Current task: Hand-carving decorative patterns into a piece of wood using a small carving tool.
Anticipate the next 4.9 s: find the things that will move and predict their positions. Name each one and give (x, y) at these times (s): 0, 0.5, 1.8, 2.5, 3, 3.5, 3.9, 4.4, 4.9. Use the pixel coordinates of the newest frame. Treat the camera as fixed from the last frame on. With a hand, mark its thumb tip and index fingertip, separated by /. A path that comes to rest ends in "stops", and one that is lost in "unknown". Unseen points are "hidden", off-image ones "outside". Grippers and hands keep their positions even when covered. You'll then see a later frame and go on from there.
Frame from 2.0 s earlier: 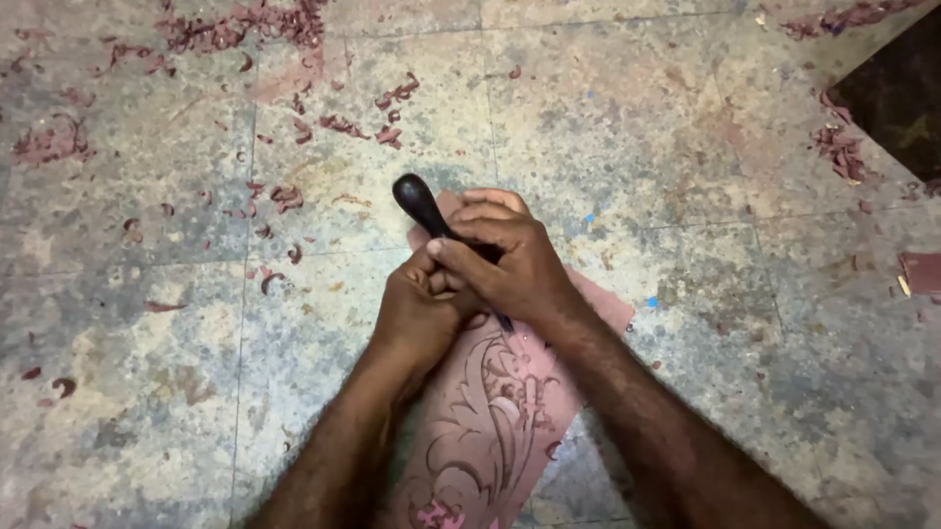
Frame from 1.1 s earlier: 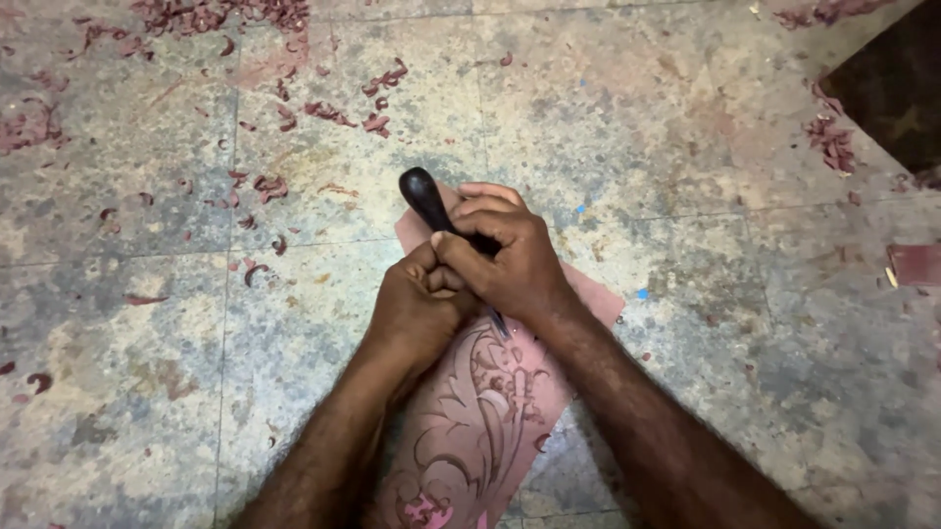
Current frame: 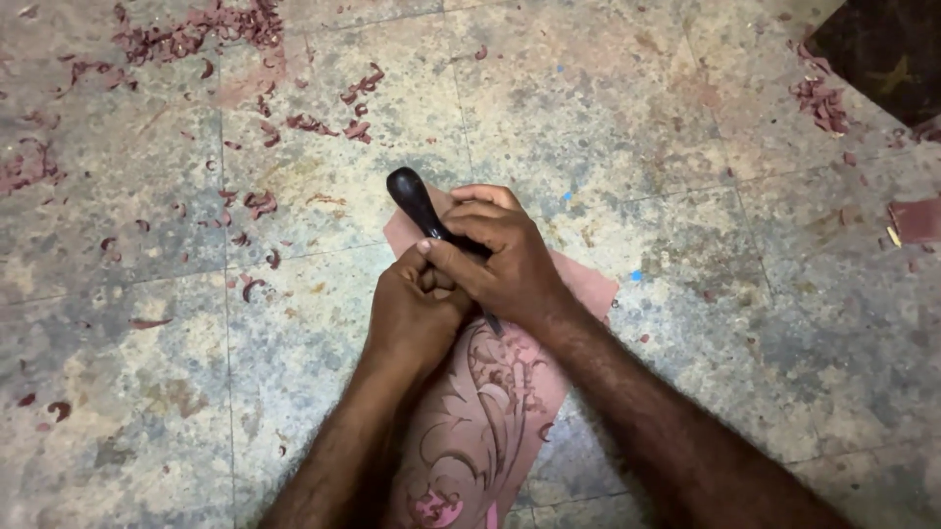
black-handled carving chisel: (445, 247) (452, 253) (470, 253) (469, 247) (413, 235) (404, 253) (424, 258) (446, 260) (459, 264)
left hand: (476, 283)/(470, 264) (481, 294)/(477, 268) (492, 306)/(492, 276) (490, 300)/(486, 286) (458, 284)/(451, 257) (457, 300)/(440, 283) (470, 305)/(459, 282) (478, 317)/(474, 288) (487, 325)/(486, 298)
right hand: (429, 252)/(441, 231) (438, 253)/(450, 236) (456, 250)/(469, 243) (461, 245)/(479, 246) (469, 219)/(454, 241) (447, 207)/(446, 221) (417, 244)/(426, 240) (431, 252)/(444, 247) (445, 259)/(463, 259)

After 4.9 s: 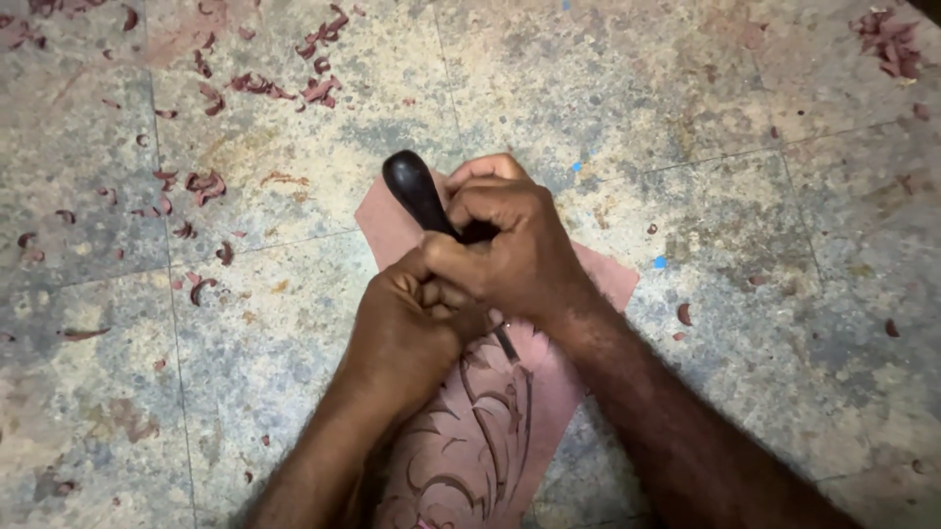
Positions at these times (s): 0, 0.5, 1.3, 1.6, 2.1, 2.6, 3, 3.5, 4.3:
black-handled carving chisel: (454, 251) (465, 242) (470, 229) (484, 252) (274, 148) (312, 167) (373, 186) (412, 214) (437, 213)
left hand: (488, 320)/(486, 290) (498, 311)/(492, 286) (504, 296)/(496, 272) (512, 317)/(507, 286) (377, 208)/(352, 164) (396, 219)/(370, 186) (433, 233)/(411, 225) (457, 261)/(439, 244) (472, 265)/(469, 248)
right hand: (437, 246)/(459, 245) (454, 227)/(489, 233) (457, 213)/(490, 223) (457, 232)/(504, 247) (566, 366)/(528, 295) (522, 383)/(483, 323) (501, 375)/(472, 324) (463, 197)/(453, 186) (422, 210)/(431, 196)

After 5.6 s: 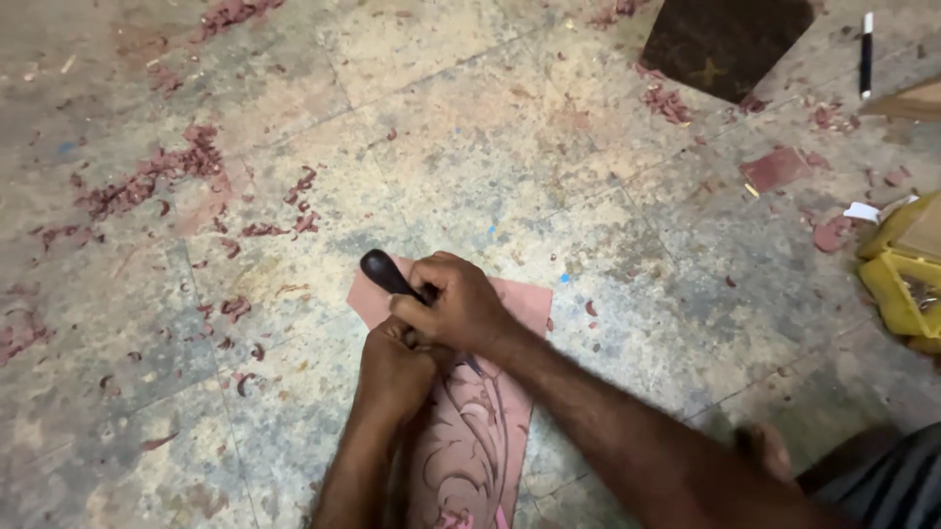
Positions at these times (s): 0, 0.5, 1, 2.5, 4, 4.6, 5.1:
black-handled carving chisel: (421, 309) (280, 278) (220, 301) (297, 334) (317, 324) (365, 326) (364, 321)
left hand: (445, 349)/(445, 339) (346, 290)/(325, 275) (301, 301)/(275, 289) (361, 328)/(337, 333) (376, 328)/(350, 331) (413, 337)/(389, 334) (410, 331)/(392, 314)
right hand: (400, 304)/(427, 299) (488, 389)/(443, 335) (491, 375)/(467, 348) (483, 409)/(450, 371) (487, 398)/(450, 359) (384, 283)/(375, 281) (350, 316)/(352, 318)

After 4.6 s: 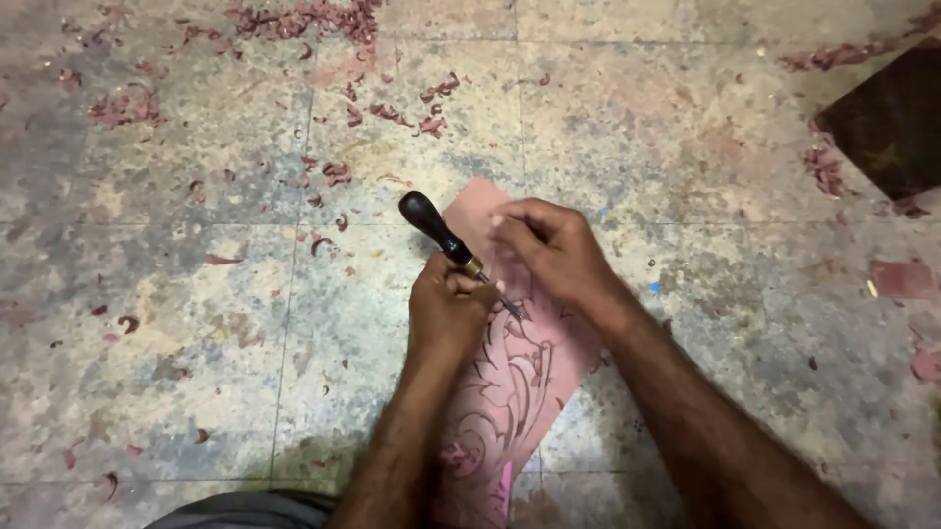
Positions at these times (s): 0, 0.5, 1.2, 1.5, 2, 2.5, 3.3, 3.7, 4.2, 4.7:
black-handled carving chisel: (462, 256) (465, 251) (472, 256) (473, 255) (476, 257) (481, 262) (459, 256) (468, 257) stops
left hand: (501, 286)/(479, 273) (500, 280)/(489, 256) (493, 285)/(500, 274) (503, 293)/(505, 280) (504, 295)/(494, 274) (501, 301)/(501, 293) (504, 282)/(489, 272) (504, 292)/(500, 280) (508, 298)/(500, 294) (503, 304)/(498, 287)
right hand: (502, 225)/(491, 220) (460, 240)/(456, 243) (455, 255)/(459, 251) (464, 256)/(473, 250) (463, 254)/(479, 255) (457, 250)/(464, 254) (451, 264)/(445, 243) (457, 259)/(462, 253) (453, 253)/(460, 254) (450, 259)/(454, 251)

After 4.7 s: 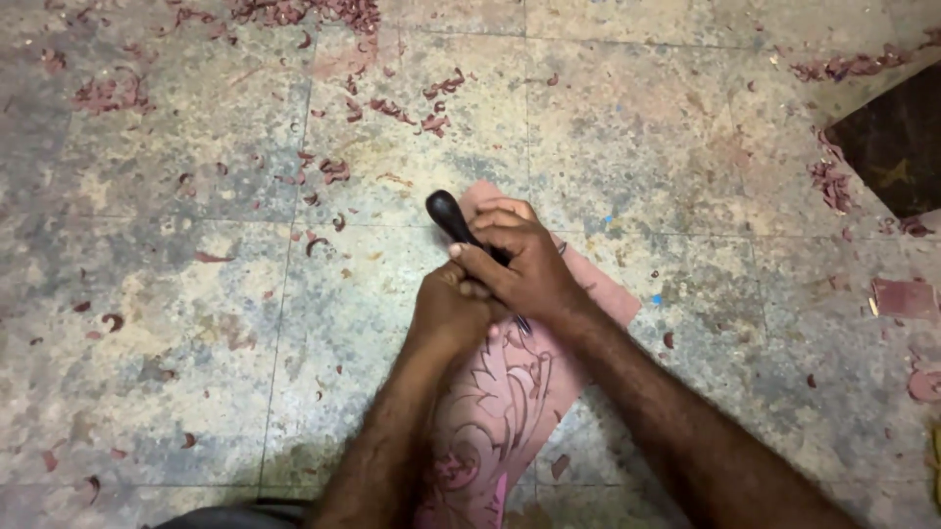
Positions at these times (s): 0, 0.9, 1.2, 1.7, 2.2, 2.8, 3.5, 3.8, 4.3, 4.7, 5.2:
black-handled carving chisel: (479, 260) (484, 265) (470, 259) (482, 257) (492, 255) (489, 254) (508, 272) (482, 255) (503, 258) (494, 257) (508, 260)
left hand: (509, 304)/(504, 286) (511, 309)/(507, 288) (516, 298)/(502, 278) (517, 305)/(509, 279) (521, 312)/(514, 288) (525, 297)/(514, 282) (530, 327)/(526, 297) (525, 299)/(512, 279) (532, 312)/(528, 287) (530, 302)/(522, 280) (531, 314)/(530, 293)
right hand: (457, 256)/(461, 248) (469, 263)/(475, 258) (455, 274)/(451, 248) (467, 258)/(469, 256) (473, 250)/(477, 245) (480, 262)/(483, 236) (494, 263)/(516, 268) (479, 265)/(478, 236) (497, 256)/(505, 247) (483, 265)/(488, 238) (498, 255)/(514, 258)

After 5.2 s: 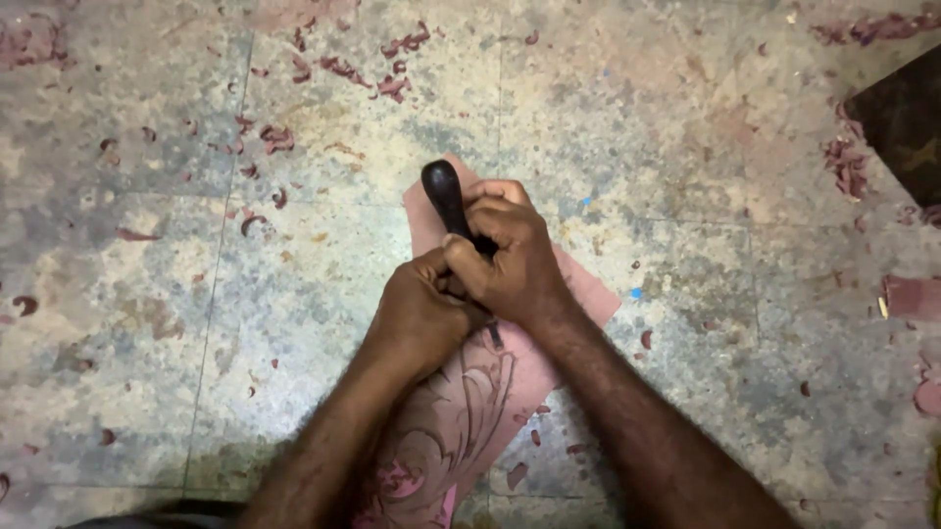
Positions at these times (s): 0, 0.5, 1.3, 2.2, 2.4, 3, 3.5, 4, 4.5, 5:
black-handled carving chisel: (466, 250) (428, 245) (426, 250) (448, 247) (454, 249) (402, 202) (317, 177) (260, 296) (413, 247) (429, 249)
left hand: (490, 310)/(491, 286) (475, 295)/(462, 257) (469, 300)/(456, 277) (477, 293)/(474, 277) (481, 301)/(478, 280) (455, 276)/(450, 248) (398, 240)/(368, 218) (352, 340)/(319, 318) (464, 287)/(435, 271) (476, 291)/(465, 272)
right hand: (453, 244)/(473, 247) (441, 231)/(437, 231) (406, 253)/(405, 243) (430, 244)/(437, 231) (441, 242)/(454, 246) (501, 249)/(484, 234) (527, 380)/(500, 330) (521, 415)/(490, 365) (516, 382)/(503, 354) (443, 216)/(440, 215)

